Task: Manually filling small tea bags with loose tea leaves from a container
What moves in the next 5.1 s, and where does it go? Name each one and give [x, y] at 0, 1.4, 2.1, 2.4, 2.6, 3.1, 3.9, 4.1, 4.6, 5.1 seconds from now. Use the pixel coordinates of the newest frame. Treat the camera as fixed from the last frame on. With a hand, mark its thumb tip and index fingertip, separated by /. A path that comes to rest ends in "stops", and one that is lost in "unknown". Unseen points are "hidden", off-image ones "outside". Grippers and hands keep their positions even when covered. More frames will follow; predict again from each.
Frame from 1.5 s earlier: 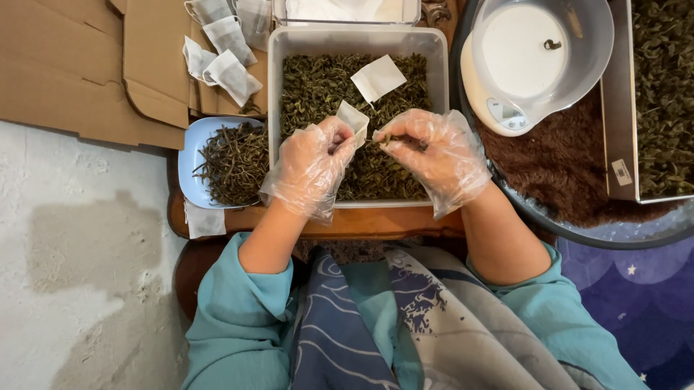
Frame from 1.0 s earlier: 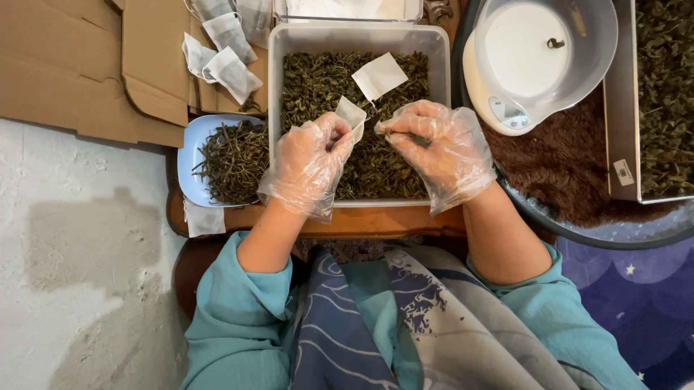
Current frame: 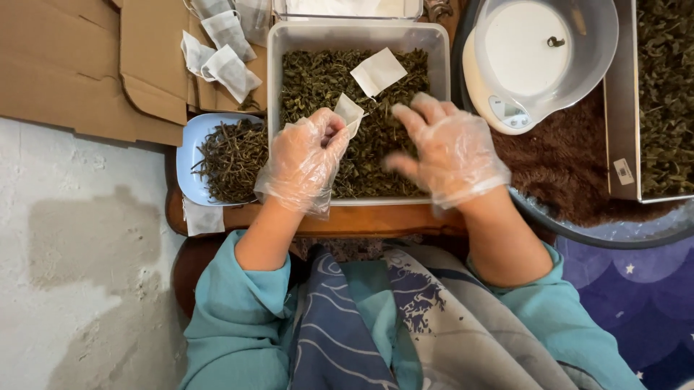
small white tea bag: [349, 113] [344, 110] [355, 116] [354, 117] [358, 117] [355, 118] [367, 137] [372, 127] [369, 130] [354, 126]
left hand: [345, 130]/[343, 135] [342, 129]/[339, 132] [359, 139]/[355, 138] [360, 139]/[357, 137] [359, 136]/[354, 138] [358, 135]/[356, 137] [369, 142]/[361, 97] [370, 127]/[371, 84] [366, 149]/[368, 104] [361, 135]/[360, 111]
right hand: [389, 160]/[395, 112] [369, 152]/[363, 138] [379, 138]/[376, 138] [382, 133]/[380, 134] [391, 127]/[380, 128] [369, 133]/[358, 128] [372, 142]/[380, 142] [374, 135]/[380, 136] [363, 151]/[368, 146] [353, 154]/[352, 143]

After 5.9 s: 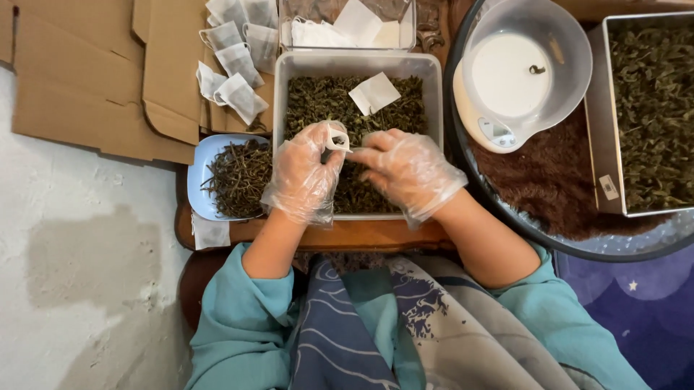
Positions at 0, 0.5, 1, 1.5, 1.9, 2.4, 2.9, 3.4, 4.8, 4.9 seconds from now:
small white tea bag: [338, 141] [342, 143] [348, 149] [347, 152] [349, 147] [351, 148] [351, 153] [346, 144] [350, 149] [350, 149]
left hand: [338, 150]/[342, 134] [341, 151]/[346, 141] [352, 159]/[352, 156] [353, 156]/[347, 156] [354, 158]/[351, 156] [360, 158]/[359, 147] [366, 161]/[364, 141] [347, 153]/[350, 137] [349, 157]/[355, 143] [349, 156]/[355, 143]
right hand: [366, 173]/[358, 161] [371, 144]/[366, 137] [362, 152]/[357, 141] [348, 171]/[353, 145] [358, 150]/[361, 144] [355, 159]/[357, 150] [355, 162]/[356, 157] [374, 139]/[379, 133] [362, 149]/[355, 136] [362, 148]/[353, 136]

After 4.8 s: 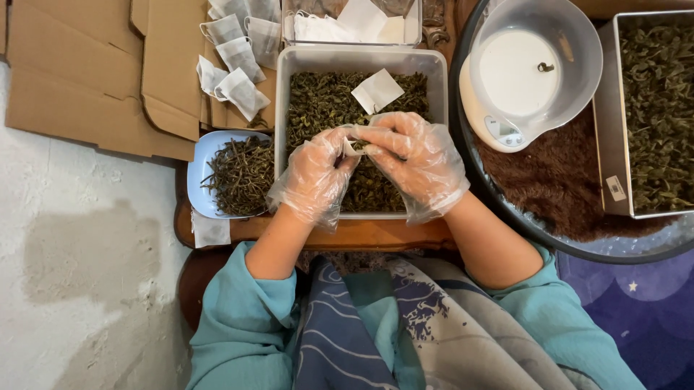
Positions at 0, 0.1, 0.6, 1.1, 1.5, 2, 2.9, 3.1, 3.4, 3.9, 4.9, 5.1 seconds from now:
small white tea bag: [354, 147] [353, 147] [352, 146] [353, 148] [360, 149] [356, 145] [352, 137] [351, 137] [349, 136] stops
left hand: [353, 155]/[358, 141] [353, 154]/[358, 141] [356, 155]/[356, 146] [361, 155]/[357, 136] [362, 161]/[365, 142] [363, 155]/[363, 147] [362, 147]/[351, 131] [362, 142]/[355, 127] stops
right hand: [367, 147]/[359, 135] [366, 147]/[358, 134] [363, 146]/[363, 140] [354, 156]/[359, 151] [362, 155]/[363, 148] [370, 151]/[369, 148] [371, 159]/[378, 152] [382, 170]/[378, 147] [384, 150]/[382, 140] [386, 135]/[388, 136] [393, 142]/[393, 135] [388, 141]/[381, 129]

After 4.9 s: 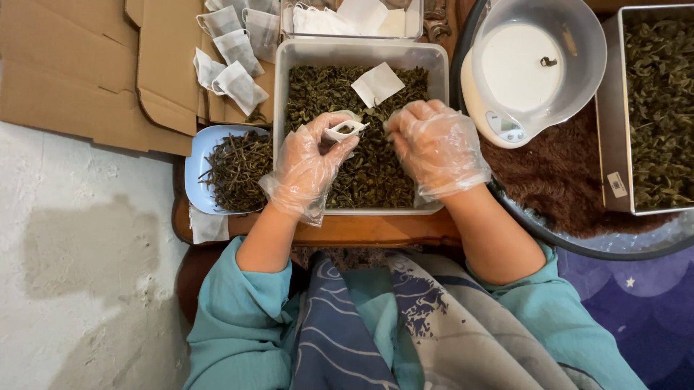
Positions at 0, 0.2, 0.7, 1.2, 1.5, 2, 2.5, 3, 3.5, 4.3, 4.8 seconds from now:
small white tea bag: [345, 131] [345, 131] [345, 131] [350, 134] [358, 141] [358, 139] [358, 137] [358, 141] [360, 137] [359, 131] [360, 139]
pinch of dried tea leaves: hidden hidden [372, 133] [389, 126] [378, 128] [367, 132] hidden hidden hidden hidden hidden
left hand: [358, 135]/[353, 123] [358, 137]/[353, 124] [356, 135]/[352, 124] [361, 140]/[356, 129] [365, 150]/[363, 133] [367, 150]/[364, 132] [366, 150]/[365, 130] [360, 152]/[364, 135] [364, 137]/[361, 129] [372, 149]/[366, 124] [372, 152]/[368, 132]
right hand: [394, 137]/[394, 130] [388, 136]/[381, 124] [378, 140]/[380, 133] [383, 133]/[384, 129] [380, 134]/[384, 127] [372, 142]/[371, 126] [366, 142]/[370, 137] [362, 148]/[365, 139] [366, 144]/[368, 139] [361, 141]/[368, 131] [364, 149]/[370, 140]

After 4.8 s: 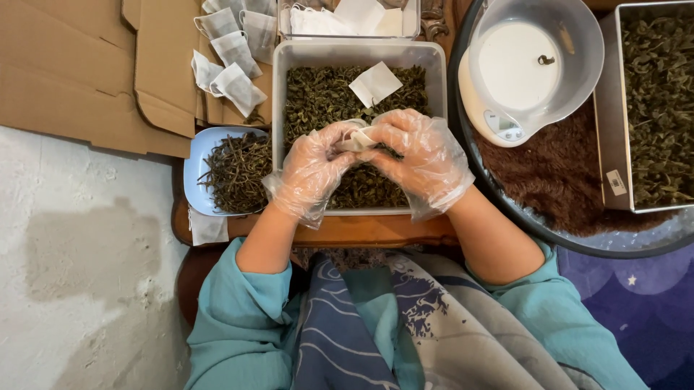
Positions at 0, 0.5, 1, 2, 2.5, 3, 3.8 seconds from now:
left hand: [370, 153]/[367, 132] [366, 154]/[364, 133] [372, 156]/[368, 142] [358, 139]/[350, 132] [357, 141]/[351, 133] [355, 138]/[348, 130] [361, 146]/[357, 136]
right hand: [362, 150]/[368, 141] [370, 142]/[372, 138] [367, 144]/[368, 138] [388, 154]/[395, 145] [384, 162]/[388, 146] [382, 143]/[379, 135] [383, 136]/[376, 125]

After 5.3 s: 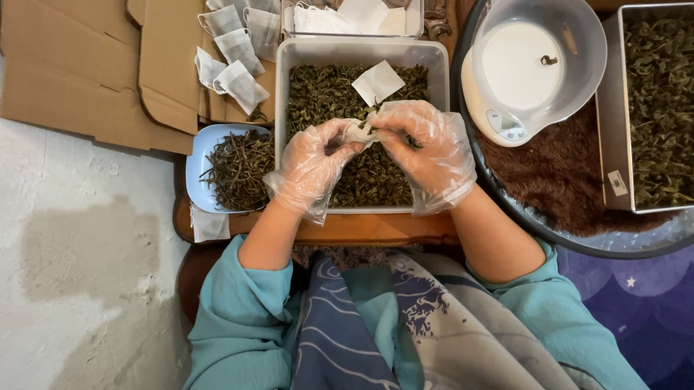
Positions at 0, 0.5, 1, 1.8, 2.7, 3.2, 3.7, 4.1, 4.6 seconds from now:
left hand: [367, 141]/[363, 133] [364, 141]/[361, 132] [367, 146]/[363, 135] [364, 143]/[363, 130] [370, 138]/[364, 125] [365, 150]/[364, 131] [378, 153]/[370, 130] [380, 151]/[373, 132] [371, 142]/[361, 122]
right hand: [377, 131]/[376, 120] [372, 128]/[376, 117] [383, 124]/[378, 105] [384, 125]/[383, 117] [367, 139]/[374, 130] [370, 139]/[372, 129] [372, 138]/[368, 135] [376, 140]/[373, 139] [380, 126]/[377, 116]

